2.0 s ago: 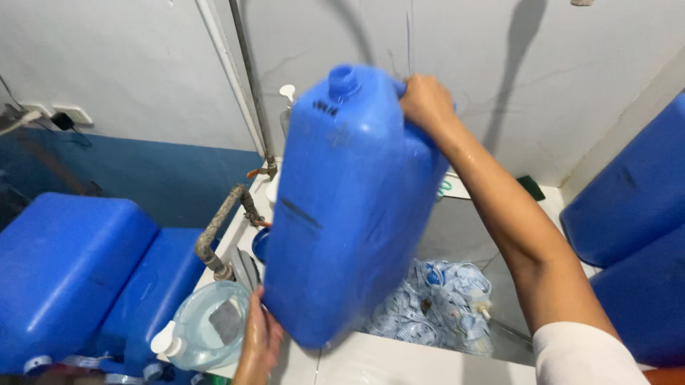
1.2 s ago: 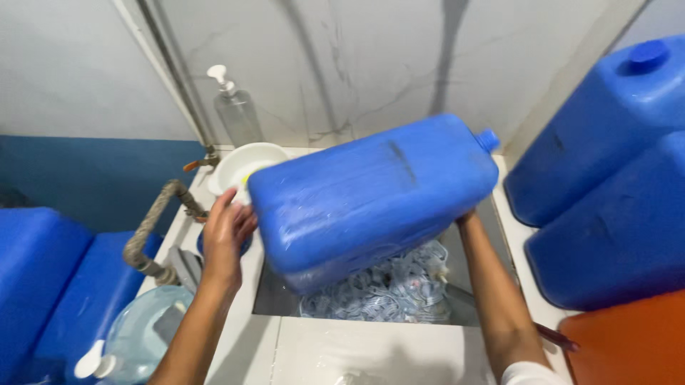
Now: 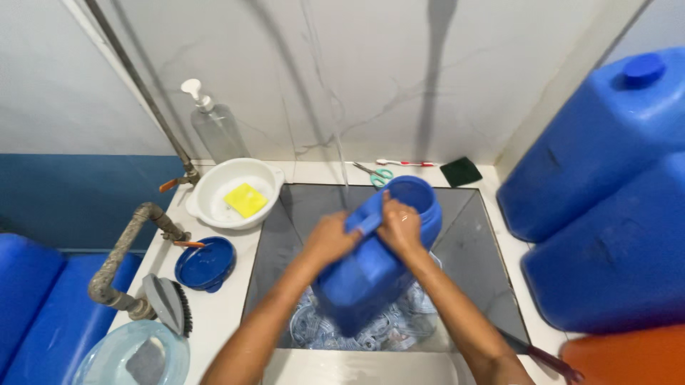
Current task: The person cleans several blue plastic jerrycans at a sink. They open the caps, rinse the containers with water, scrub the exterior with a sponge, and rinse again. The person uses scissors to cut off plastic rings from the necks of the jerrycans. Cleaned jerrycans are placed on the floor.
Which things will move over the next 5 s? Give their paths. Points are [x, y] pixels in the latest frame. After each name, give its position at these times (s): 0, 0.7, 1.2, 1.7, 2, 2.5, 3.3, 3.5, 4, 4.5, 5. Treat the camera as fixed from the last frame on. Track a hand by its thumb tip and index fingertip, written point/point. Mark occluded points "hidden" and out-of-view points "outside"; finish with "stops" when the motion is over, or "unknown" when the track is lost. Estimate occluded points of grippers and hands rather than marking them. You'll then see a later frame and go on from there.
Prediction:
blue jerrycan with black lettering: [375, 257] [347, 254] [378, 243] [350, 253] [343, 256] [295, 173] [246, 208] [293, 216] [294, 225] [380, 211] [397, 221]
left hand: [357, 231]/[345, 220] [320, 230]/[308, 222] [374, 216]/[367, 197] [333, 216]/[324, 222] [318, 231]/[322, 239] [244, 267]/[270, 262] [135, 325]/[169, 320] [188, 318]/[218, 313] [169, 327]/[205, 319] [201, 160]/[202, 157] [177, 217]/[176, 214]
right hand: [380, 219]/[387, 191] [345, 179]/[339, 180] [343, 167]/[337, 172] [334, 175]/[332, 179] [326, 227]/[323, 201] [281, 81]/[288, 44] [309, 78]/[324, 73] [307, 88]/[330, 83] [332, 103]/[341, 96] [392, 228]/[386, 225] [383, 246]/[378, 240]

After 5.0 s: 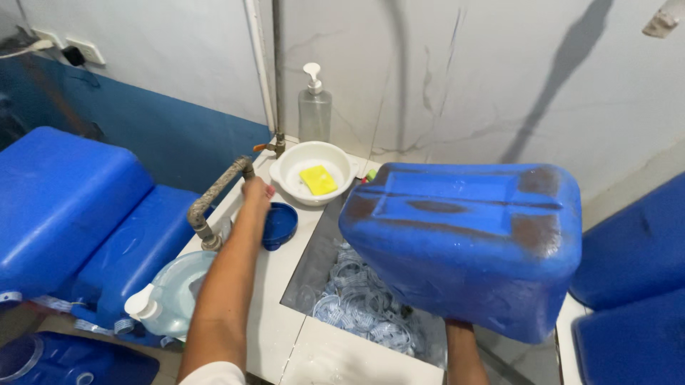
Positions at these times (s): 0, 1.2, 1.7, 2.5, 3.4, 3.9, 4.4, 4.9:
blue jerrycan with black lettering: [462, 244] [425, 233] [465, 239] [484, 237] [472, 200] [483, 252] [454, 282] [443, 269]
small blue screw cap: [272, 246] [272, 246] [272, 246] [272, 246] [272, 246] [308, 235] [346, 224] [384, 212]
orange valve lever on bent pipe: [260, 195] [252, 182] [255, 187] [258, 190] [264, 201] stops
left hand: [259, 179]/[259, 177] [259, 180]/[246, 173] [263, 181]/[247, 173] [271, 192]/[256, 179] [393, 249]/[393, 228] [299, 241]/[300, 229] [275, 233]/[262, 209] [388, 205]/[386, 207]
right hand: [442, 263]/[437, 257] [441, 266]/[439, 256] [452, 270]/[451, 259] [449, 269]/[450, 257] [483, 268]/[486, 254] [529, 270]/[539, 255] [464, 269]/[472, 244] [415, 253]/[413, 230]

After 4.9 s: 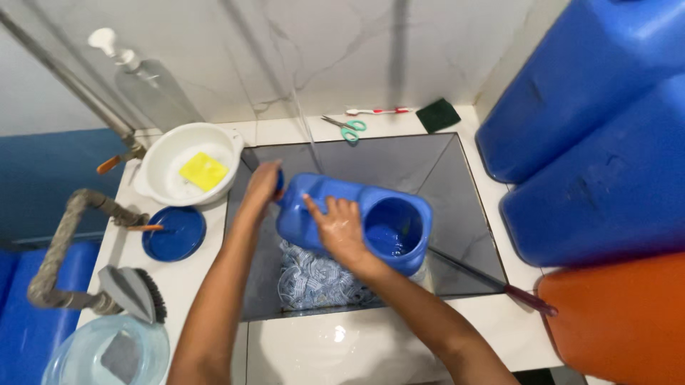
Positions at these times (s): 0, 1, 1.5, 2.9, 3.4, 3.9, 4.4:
blue jerrycan with black lettering: [353, 222] [358, 228] [360, 225] [371, 225] [382, 230] [393, 263] [384, 282]
large round blue lid: [173, 233] [173, 233] [173, 233] [173, 233] [173, 233] [168, 237] [298, 185]
small blue screw cap: [278, 182] [267, 200] [284, 211] [304, 207] [315, 210] [352, 267] [352, 283]
left hand: [280, 171]/[280, 174] [261, 184]/[260, 184] [283, 189]/[284, 203] [311, 210]/[299, 198] [323, 213]/[312, 193] [203, 230]/[200, 229] [288, 179]/[286, 180]
right hand: [319, 219]/[306, 196] [312, 224]/[297, 199] [322, 222]/[316, 199] [344, 213]/[337, 194] [356, 215]/[352, 196] [398, 260]/[404, 258] [304, 140]/[297, 145]

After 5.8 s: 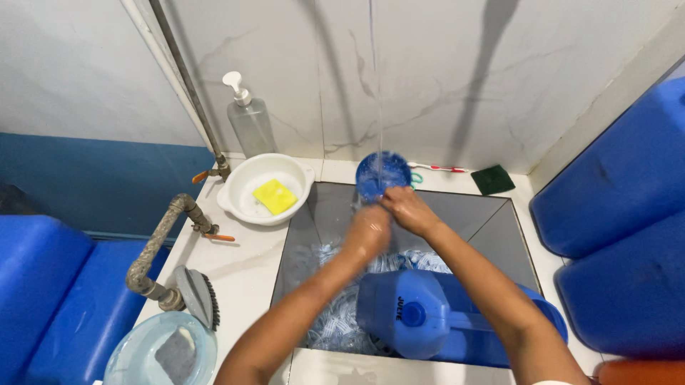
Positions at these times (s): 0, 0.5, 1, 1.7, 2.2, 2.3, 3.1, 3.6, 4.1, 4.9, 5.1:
blue jerrycan with black lettering: [449, 318] [437, 302] [410, 280] [413, 278] [435, 279] [442, 278] [421, 270] [388, 269] [390, 264] [430, 262] [400, 264]
large round blue lid: [383, 176] [385, 162] [367, 171] [465, 195] [501, 242] [510, 239] [475, 223] [361, 209] [400, 199] [485, 233] [432, 231]
small blue screw cap: [412, 313] [375, 272] [340, 237] [342, 245] [373, 254] [385, 265] [358, 265] [335, 323] [315, 255] [360, 249] [336, 217]
left hand: [387, 231]/[386, 227] [424, 297]/[426, 285] [403, 250]/[400, 215] [404, 251]/[397, 242] [441, 255]/[433, 251] [449, 256]/[442, 252] [422, 246]/[412, 243] [360, 254]/[349, 249] [363, 216]/[356, 213] [439, 241]/[414, 244] [402, 220]/[385, 218]
right hand: [393, 204]/[380, 196] [393, 200]/[376, 189] [386, 207]/[367, 190] [480, 179]/[471, 184] [465, 248]/[474, 221] [475, 235]/[498, 216] [442, 247]/[444, 211] [374, 176]/[372, 179] [377, 175]/[373, 183] [386, 190]/[384, 193] [381, 194]/[380, 196]

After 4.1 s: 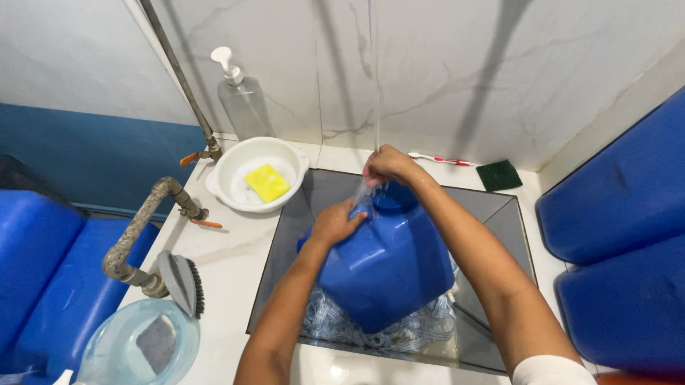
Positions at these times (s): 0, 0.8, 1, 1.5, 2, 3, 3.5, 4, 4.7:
blue jerrycan with black lettering: [380, 260] [418, 264] [388, 263] [389, 259] [399, 261] [392, 299] outside hidden outside
large round blue lid: [393, 195] [477, 241] [421, 235] [422, 201] [445, 224] [433, 267] outside hidden outside
small blue screw cap: [303, 246] [347, 245] [324, 209] [316, 241] [331, 239] [316, 294] hidden hidden outside
orange valve lever on straight pipe: [188, 159] [188, 159] [188, 159] [188, 159] [186, 154] [171, 183] hidden hidden hidden
left hand: [354, 208]/[348, 204] [430, 243]/[405, 242] [394, 216]/[377, 213] [374, 213]/[368, 216] [221, 149]/[203, 150] [380, 271]/[375, 264] outside outside outside
right hand: [371, 166]/[366, 174] [381, 181]/[380, 184] [375, 186]/[374, 187] [379, 182]/[381, 180] [412, 216]/[426, 199] [445, 204]/[446, 194] unknown

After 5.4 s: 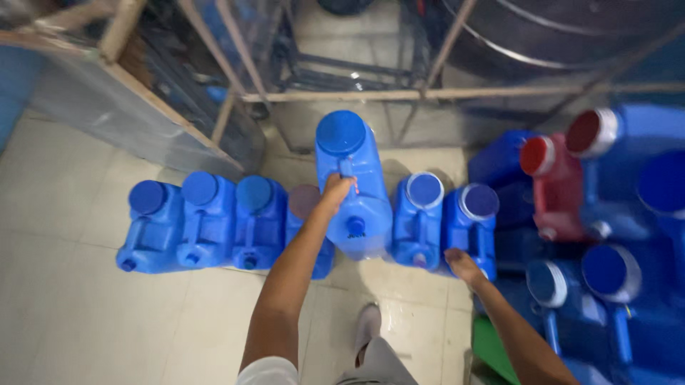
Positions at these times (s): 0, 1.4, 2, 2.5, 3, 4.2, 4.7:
blue jerrycan with black lettering: [353, 192] [351, 223] [364, 229] [364, 229] hidden hidden hidden
large round blue lid: [341, 133] [353, 183] [367, 192] [367, 192] hidden hidden hidden
small blue screw cap: [354, 226] [349, 266] [356, 268] hidden hidden hidden hidden
blue jerrycan with white-ringed lid: [417, 219] [417, 219] [417, 235] [551, 327] hidden outside outside
left hand: [355, 178]/[356, 180] [363, 226]/[352, 218] [354, 211]/[342, 201] [428, 193]/[430, 193] outside outside outside
right hand: [436, 245]/[433, 242] [410, 227]/[420, 219] [424, 227]/[433, 226] outside unknown

